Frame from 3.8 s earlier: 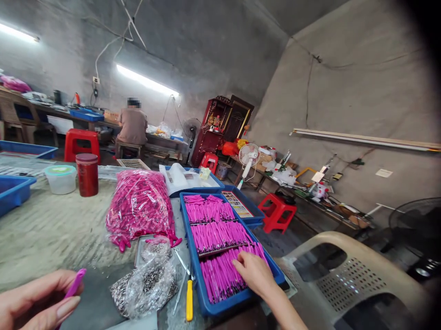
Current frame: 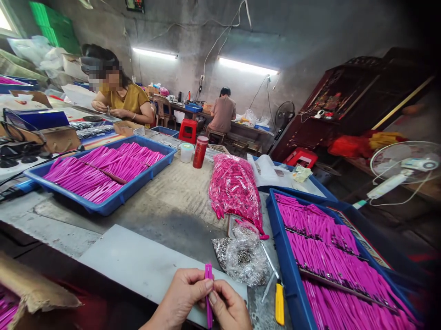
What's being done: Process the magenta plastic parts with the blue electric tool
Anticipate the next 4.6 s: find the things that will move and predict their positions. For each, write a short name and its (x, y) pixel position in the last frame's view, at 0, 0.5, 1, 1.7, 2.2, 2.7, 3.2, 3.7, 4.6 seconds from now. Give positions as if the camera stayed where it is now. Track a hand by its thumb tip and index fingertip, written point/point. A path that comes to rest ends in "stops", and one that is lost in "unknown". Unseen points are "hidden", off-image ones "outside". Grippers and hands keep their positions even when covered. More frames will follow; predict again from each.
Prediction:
long magenta plastic part: (209, 291) (207, 283) (207, 277) (212, 252) (214, 250) (214, 250) (214, 250) (213, 247) (209, 260)
left hand: (217, 281)/(213, 295) (216, 269)/(209, 282) (215, 265)/(205, 277) (217, 248)/(213, 256) (219, 249)/(216, 258) (218, 250)/(215, 261) (220, 251)/(216, 262) (218, 244)/(216, 251) (215, 254)/(209, 260)
right hand: (211, 291)/(204, 300) (207, 279)/(204, 290) (207, 273)/(204, 282) (213, 254)/(209, 257) (215, 253)/(211, 259) (215, 255)/(210, 260) (215, 255)/(212, 263) (213, 248)/(210, 255) (221, 251)/(218, 261)

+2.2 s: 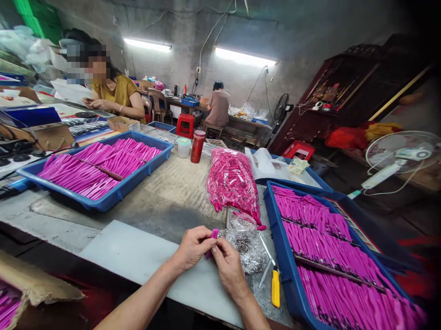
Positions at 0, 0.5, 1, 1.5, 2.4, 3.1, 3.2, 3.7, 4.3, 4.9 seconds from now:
long magenta plastic part: (212, 241) (212, 241) (212, 241) (211, 238) (207, 251) (215, 261) (218, 260) (218, 256) (217, 252) (218, 252)
left hand: (216, 240)/(214, 249) (216, 241)/(214, 251) (217, 242)/(215, 253) (216, 235)/(214, 242) (213, 245)/(207, 251) (219, 265)/(221, 267) (221, 265)/(226, 256) unknown
right hand: (213, 244)/(209, 250) (213, 246)/(209, 251) (213, 246)/(210, 254) (211, 240)/(208, 246) (218, 242)/(216, 252) (223, 251)/(227, 264) (225, 248)/(228, 261) (235, 241)/(235, 245) (258, 221)/(254, 219) (255, 221)/(252, 220)

